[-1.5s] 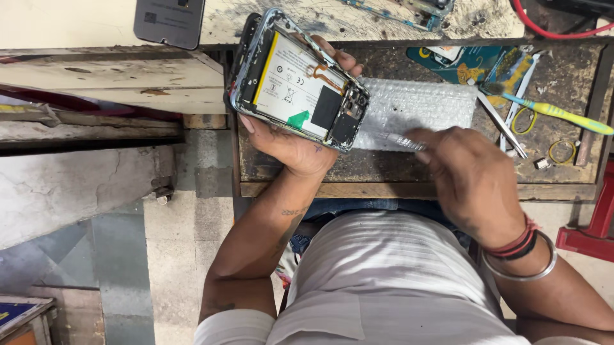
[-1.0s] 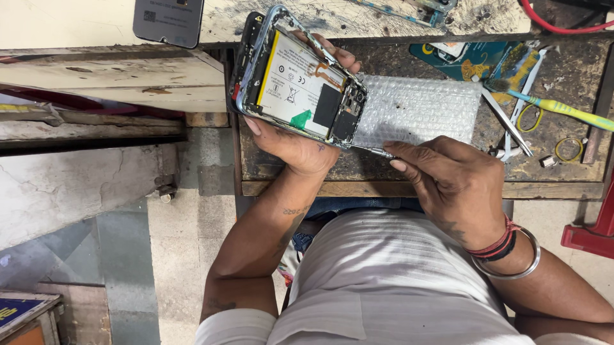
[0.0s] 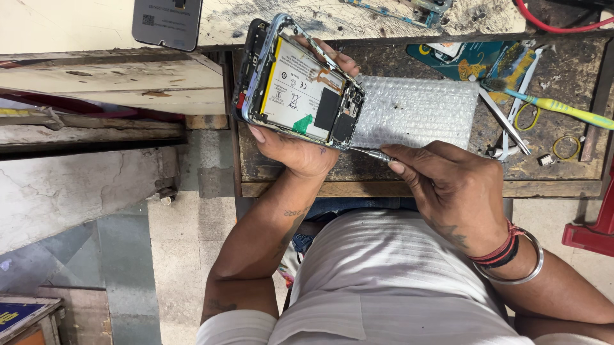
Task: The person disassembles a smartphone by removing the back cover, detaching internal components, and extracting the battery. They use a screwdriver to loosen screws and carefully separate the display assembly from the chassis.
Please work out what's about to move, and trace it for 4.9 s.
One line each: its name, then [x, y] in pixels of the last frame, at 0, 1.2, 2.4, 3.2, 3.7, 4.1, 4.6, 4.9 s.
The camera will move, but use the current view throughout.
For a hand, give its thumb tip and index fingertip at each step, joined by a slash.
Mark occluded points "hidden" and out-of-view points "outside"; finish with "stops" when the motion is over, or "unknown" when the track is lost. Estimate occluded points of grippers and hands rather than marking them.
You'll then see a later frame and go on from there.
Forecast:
silver precision screwdriver: [386, 156] [396, 156] [398, 156] [408, 155] [407, 153] [420, 111] [437, 114] [437, 114]
left hand: [247, 131]/[306, 51] [254, 130]/[310, 52] [253, 125]/[309, 45] [252, 122]/[310, 48] [252, 117]/[311, 48] [225, 113]/[303, 45] [219, 120]/[299, 50] [220, 129]/[299, 53]
right hand: [392, 164]/[385, 146] [403, 180]/[372, 153] [407, 179]/[378, 154] [408, 176]/[380, 148] [412, 174]/[382, 145] [409, 118]/[416, 105] [371, 137]/[384, 114] [358, 148]/[369, 127]

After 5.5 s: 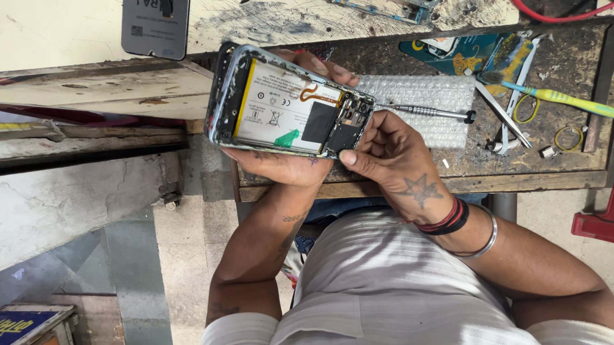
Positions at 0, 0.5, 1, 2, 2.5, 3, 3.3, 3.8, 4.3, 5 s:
smartphone chassis with battery: [291, 103] [287, 115] [288, 121] [255, 99] [262, 110] [327, 110] [387, 127] [397, 116] [397, 117] [389, 122]
light blue phone frame: [292, 102] [289, 113] [292, 122] [256, 98] [263, 109] [334, 111] [396, 132] [402, 117] [398, 121] [393, 124]
black motherboard cover: [341, 127] [337, 125] [339, 127] [296, 126] [320, 137] [355, 148] hidden hidden hidden hidden
left hand: [209, 149]/[290, 68] [217, 169]/[281, 77] [219, 176]/[284, 89] [178, 110]/[235, 55] [172, 150]/[237, 64] [316, 128]/[338, 67] [411, 135]/[401, 85] [416, 106]/[405, 99] [422, 112]/[419, 83] [410, 87]/[390, 111]
right hand: [347, 155]/[360, 138] [343, 152]/[346, 143] [346, 155]/[353, 142] [354, 161]/[350, 154] [336, 172]/[325, 149] [369, 204]/[363, 196] [386, 214]/[368, 204] [384, 198]/[370, 189] [377, 202]/[364, 195] [365, 222]/[357, 199]

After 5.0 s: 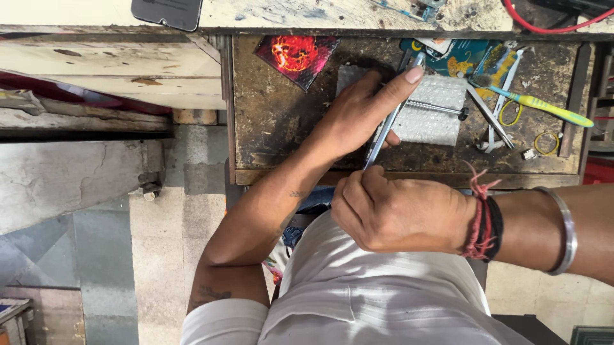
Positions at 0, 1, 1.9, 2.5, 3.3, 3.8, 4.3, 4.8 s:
smartphone chassis with battery: [390, 113] [378, 114] [371, 153] [446, 147] [425, 117] [429, 118] [434, 120] [421, 112]
light blue phone frame: [394, 113] [387, 116] [371, 156] [447, 149] [421, 116] [421, 117] [426, 118] [418, 112]
silver precision screwdriver: [429, 106] [429, 106] [432, 107] [434, 107] [296, 89] [309, 81] [328, 69] [328, 69]
black motherboard cover: hidden hidden [342, 175] [412, 152] [393, 105] [391, 107] [396, 106] [386, 103]
left hand: [415, 75]/[390, 105] [400, 70]/[402, 99] [374, 80]/[401, 151] [388, 119]/[408, 98] [283, 97]/[272, 87] [371, 149]/[379, 62] [377, 138]/[386, 65] [366, 138]/[383, 62]
right hand: [362, 209]/[356, 185] [343, 212]/[345, 187] [429, 134]/[396, 99] [474, 162]/[506, 114] [462, 151]/[476, 79] [448, 161]/[480, 86] [445, 160]/[478, 98] [442, 150]/[467, 94]

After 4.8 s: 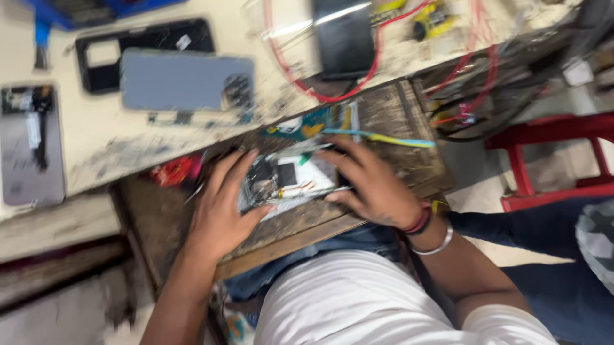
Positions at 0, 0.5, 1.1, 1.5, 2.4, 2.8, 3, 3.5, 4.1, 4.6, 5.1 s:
smartphone chassis with battery: [296, 176] [295, 171] [300, 174] [299, 174] [288, 184] [286, 182] [287, 182] [286, 183] stops
black motherboard cover: [267, 180] [263, 175] [269, 177] [266, 177] [257, 186] [254, 186] [252, 185] [247, 184] [241, 182] [237, 179] [229, 167]
left hand: [270, 210]/[251, 151] [271, 210]/[256, 153] [279, 209]/[256, 149] [275, 207]/[249, 155] [275, 210]/[244, 163] [275, 210]/[244, 162] stops
right hand: [327, 198]/[321, 152] [323, 198]/[318, 151] [332, 212]/[342, 153] [384, 146]/[355, 142] [283, 190]/[262, 174] [294, 181]/[264, 181] [295, 175]/[265, 178] [291, 184]/[269, 169] [289, 172]/[269, 167] [272, 165]/[267, 160] [266, 162]/[268, 156]

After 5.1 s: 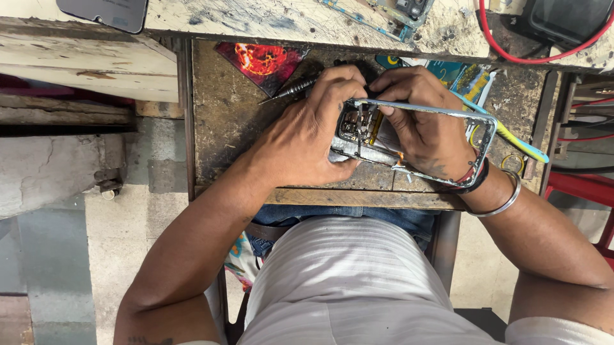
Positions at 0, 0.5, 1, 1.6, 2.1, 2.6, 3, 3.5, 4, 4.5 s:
light blue phone frame: [414, 141] [415, 139] [417, 140] [416, 140] [417, 140] [402, 131] [300, 107] [277, 118] [270, 109] [263, 110]
black motherboard cover: [370, 96] [389, 82] [429, 96] stops
left hand: [356, 162]/[359, 89] [356, 162]/[357, 89] [355, 162]/[360, 92] [355, 160]/[362, 93] [355, 161]/[362, 93] [339, 157]/[338, 74] [274, 126]/[265, 101] [296, 166]/[284, 124] [286, 144]/[280, 112] [321, 156]/[319, 127]
right hand: [377, 105]/[386, 99] [404, 96]/[414, 92] [401, 134]/[396, 121] [383, 143]/[372, 134] [375, 144]/[366, 124] [390, 114]/[382, 101] [404, 113]/[381, 108] [402, 111]/[373, 106] [388, 130]/[394, 93] [397, 169]/[423, 94]

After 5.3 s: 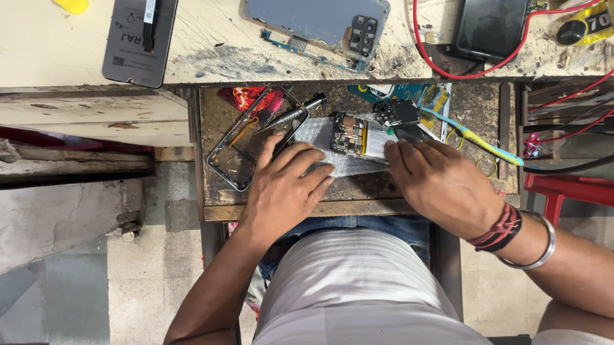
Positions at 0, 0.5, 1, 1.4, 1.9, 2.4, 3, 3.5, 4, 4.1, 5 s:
smartphone chassis with battery: [380, 141] [381, 139] [361, 114] [369, 124] [368, 127] [366, 128] [369, 136] [365, 133] [368, 136] [369, 137] [357, 119]
left hand: [329, 183]/[330, 168] [359, 173]/[335, 128] [363, 124]/[379, 106] [369, 139]/[383, 119] [368, 141]/[375, 120] [372, 144]/[373, 128] [373, 150]/[384, 131] [366, 148]/[381, 147] [372, 151]/[383, 141] [370, 153]/[381, 140] [357, 128]/[370, 110]
right hand: [408, 173]/[397, 144] [396, 157]/[402, 139] [388, 114]/[394, 97] [379, 106]/[386, 94] [378, 112]/[381, 98] [381, 121]/[379, 101] [377, 114]/[390, 106] [377, 117]/[381, 102] [376, 111]/[388, 106] [376, 113]/[389, 108] [376, 104]/[377, 89]

